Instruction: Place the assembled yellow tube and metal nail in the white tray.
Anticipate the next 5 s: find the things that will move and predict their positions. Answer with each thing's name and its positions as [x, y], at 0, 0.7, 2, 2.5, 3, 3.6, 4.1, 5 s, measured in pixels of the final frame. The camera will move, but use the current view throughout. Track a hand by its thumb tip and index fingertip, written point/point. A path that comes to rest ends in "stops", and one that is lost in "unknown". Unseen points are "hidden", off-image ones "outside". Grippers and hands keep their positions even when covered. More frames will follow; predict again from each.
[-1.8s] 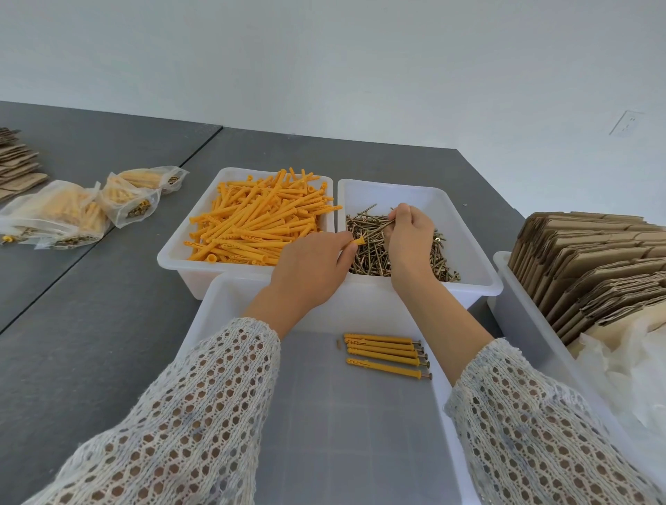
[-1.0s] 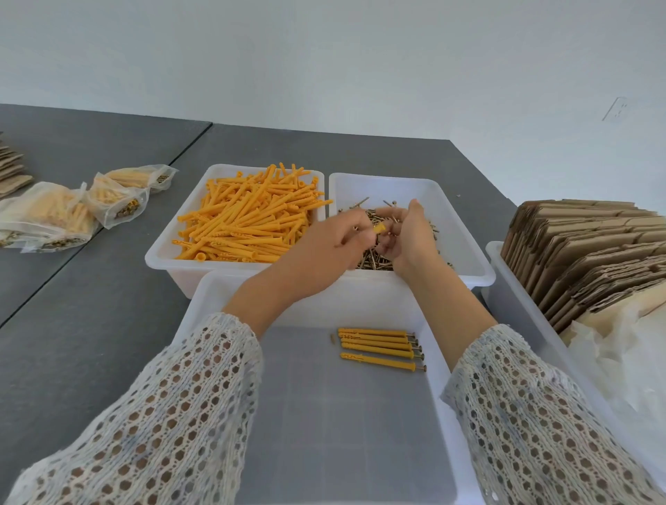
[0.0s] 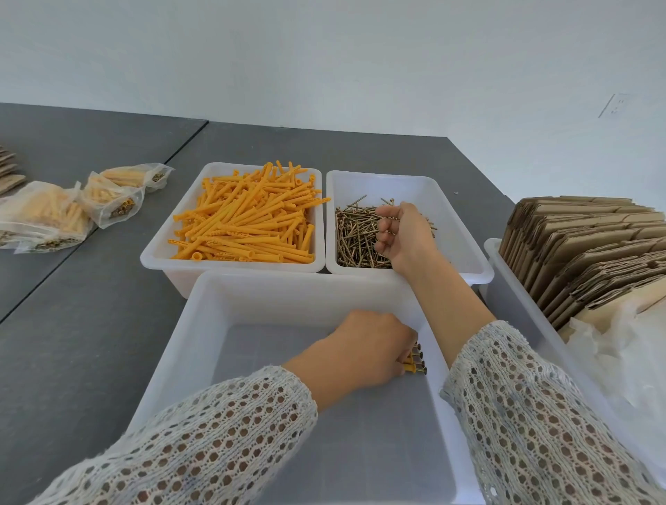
yellow plastic tube: [407, 368] [379, 363] stops
yellow plastic tube: hidden hidden hidden [356, 246] [351, 241] [344, 235] stops
metal nail: hidden hidden hidden hidden [369, 227] [386, 203] [386, 203] [360, 223]
left hand: [401, 360]/[395, 353] [380, 290]/[399, 293] [327, 234]/[349, 225] [359, 244]/[359, 238] [355, 236]/[344, 245] [340, 228]/[334, 240] stops
right hand: [398, 211]/[376, 214] [387, 221]/[372, 216] [355, 246]/[363, 245] [365, 244]/[369, 235] [374, 203]/[365, 206] [393, 196]/[381, 213] [395, 198]/[382, 214] [374, 201]/[362, 218]

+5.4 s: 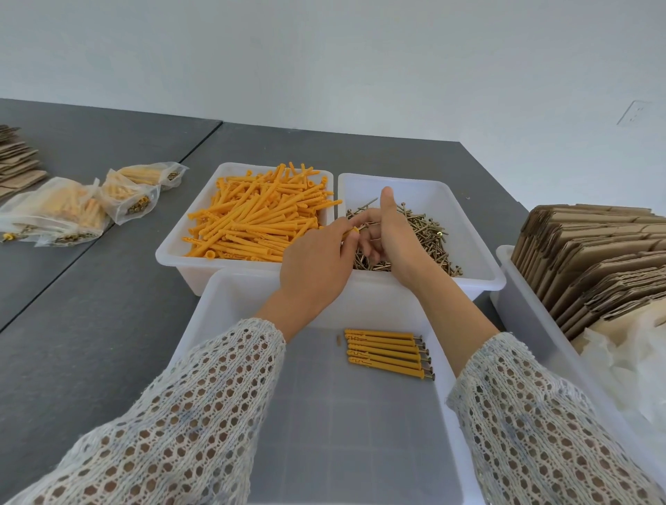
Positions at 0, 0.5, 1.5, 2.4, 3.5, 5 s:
yellow plastic tube: [352, 231] [365, 334] [417, 373] [390, 376] stops
metal nail: [367, 225] [416, 316] [433, 378] [432, 385] stops
left hand: [353, 227]/[354, 227] [407, 318]/[394, 336] [428, 380]/[413, 357] [435, 314]/[411, 317] [316, 233]/[316, 228] [365, 233]/[360, 242]
right hand: [385, 187]/[344, 227] [428, 219]/[403, 217] [422, 221]/[398, 218] [416, 222]/[396, 222] [357, 258]/[370, 268] [397, 213]/[379, 215]

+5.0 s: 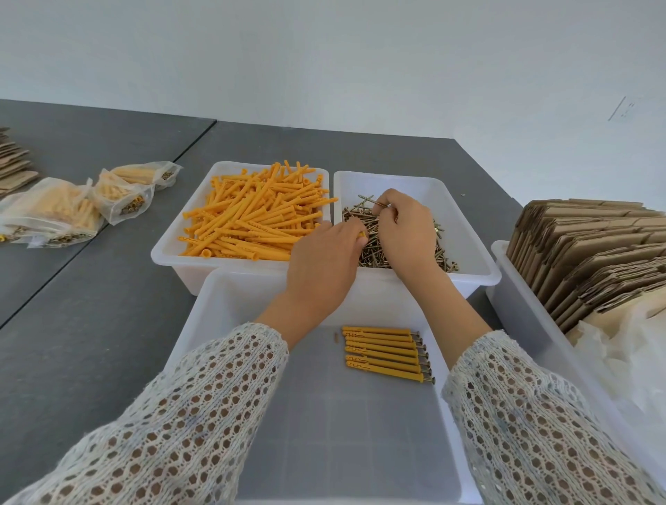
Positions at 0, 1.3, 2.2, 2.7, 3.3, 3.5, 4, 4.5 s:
yellow plastic tube: [361, 235] [347, 224] [342, 212] [401, 252] [401, 348] [421, 382] [419, 395] [417, 386]
metal nail: [374, 201] [353, 223] [361, 204] [413, 248] [416, 346] [440, 384] [434, 398] [433, 389]
left hand: [361, 230]/[356, 239] [344, 217]/[334, 229] [346, 208]/[331, 215] [399, 251]/[398, 271] [406, 355]/[399, 351] [409, 379]/[411, 369] [407, 379]/[410, 371] [411, 375]/[406, 363]
right hand: [393, 210]/[375, 212] [358, 222]/[368, 240] [378, 195]/[377, 175] [414, 205]/[398, 210] [413, 221]/[395, 216] [412, 220]/[392, 217] stops

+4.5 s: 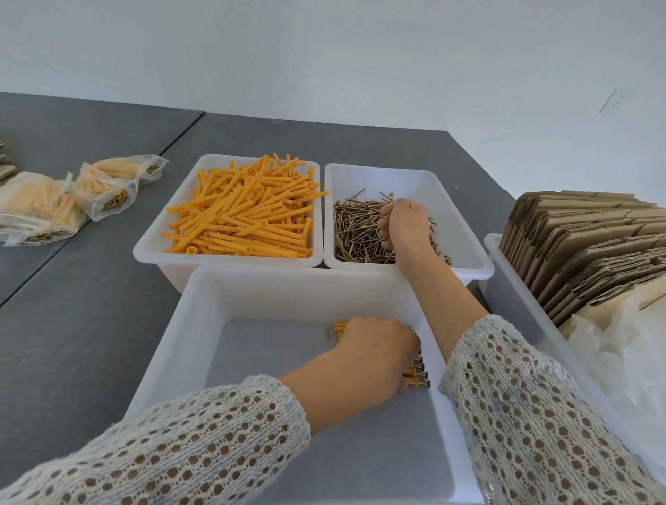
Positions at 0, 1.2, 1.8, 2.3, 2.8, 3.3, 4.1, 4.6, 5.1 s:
yellow plastic tube: [410, 382] [379, 379] stops
yellow plastic tube: hidden hidden hidden hidden [268, 217] [300, 210] [328, 224] [330, 225] [343, 218]
metal nail: hidden hidden hidden [368, 217] [386, 197] [403, 199] [383, 212] [362, 220] [361, 213]
left hand: [404, 371]/[399, 359] [303, 225]/[297, 230] [313, 220]/[311, 218] [259, 201]/[262, 214] [267, 208]/[267, 216] [314, 202]/[294, 203] [323, 219]/[322, 225] [325, 222]/[324, 229] [341, 219]/[340, 229]
right hand: [403, 213]/[381, 212] [362, 238]/[369, 246] [363, 243]/[369, 246] [381, 215]/[370, 220] [393, 202]/[378, 205] [390, 211]/[381, 209] [364, 216]/[359, 216] [386, 201]/[360, 218] [379, 188]/[340, 223]

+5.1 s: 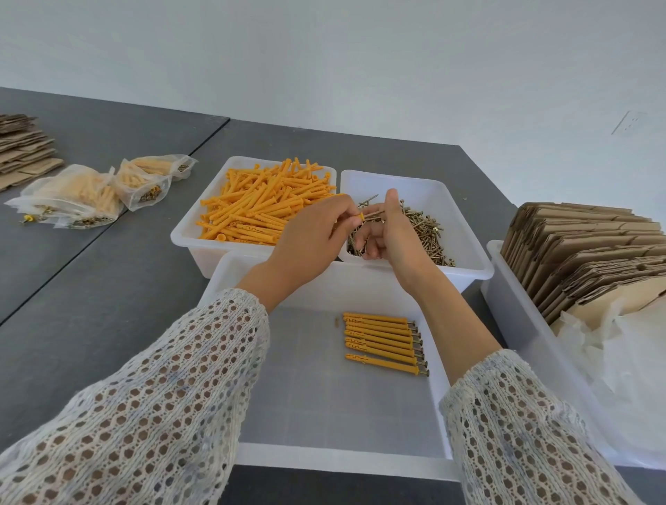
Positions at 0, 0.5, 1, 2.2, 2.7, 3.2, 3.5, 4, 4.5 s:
yellow plastic tube: [357, 218] [357, 278] [421, 382] [407, 374] [383, 368] stops
metal nail: [374, 213] [394, 257] [432, 383] [426, 379] stops
yellow plastic tube: hidden hidden hidden hidden hidden hidden [303, 230] [330, 211] [353, 227]
left hand: [356, 216]/[354, 225] [388, 258]/[390, 272] [420, 382]/[417, 371] [434, 347]/[413, 341] [365, 229]/[370, 234] [296, 232]/[308, 224] [297, 227]/[304, 225] [326, 207]/[322, 208] [347, 223]/[346, 227]
right hand: [391, 190]/[354, 220] [444, 205]/[403, 207] [443, 215]/[413, 208] [417, 210]/[398, 212] [397, 218]/[386, 223] [389, 246]/[391, 247] [390, 251]/[389, 262] [394, 228]/[384, 227] [418, 198]/[415, 198]

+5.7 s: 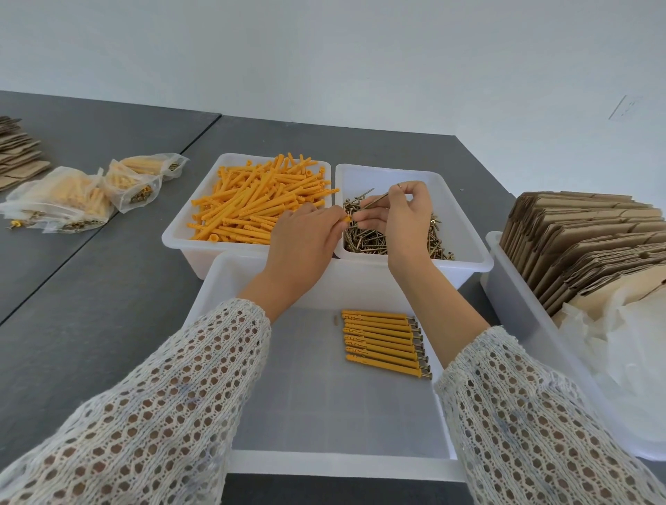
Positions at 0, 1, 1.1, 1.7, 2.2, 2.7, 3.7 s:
yellow plastic tube: [347, 220] [400, 304] [404, 329] [417, 378] [384, 375] stops
metal nail: [376, 201] [415, 303] [423, 337] [429, 383] stops
left hand: [341, 216]/[339, 225] [407, 306]/[399, 306] [414, 341]/[405, 337] [424, 378]/[410, 362] [405, 265]/[386, 279] [299, 218]/[300, 208] [318, 232]/[321, 229]
right hand: [396, 191]/[392, 192] [436, 207]/[414, 211] [434, 208]/[413, 211] [429, 210]/[408, 210] [374, 238]/[380, 249] [384, 246]/[387, 245] [376, 250]/[384, 254]

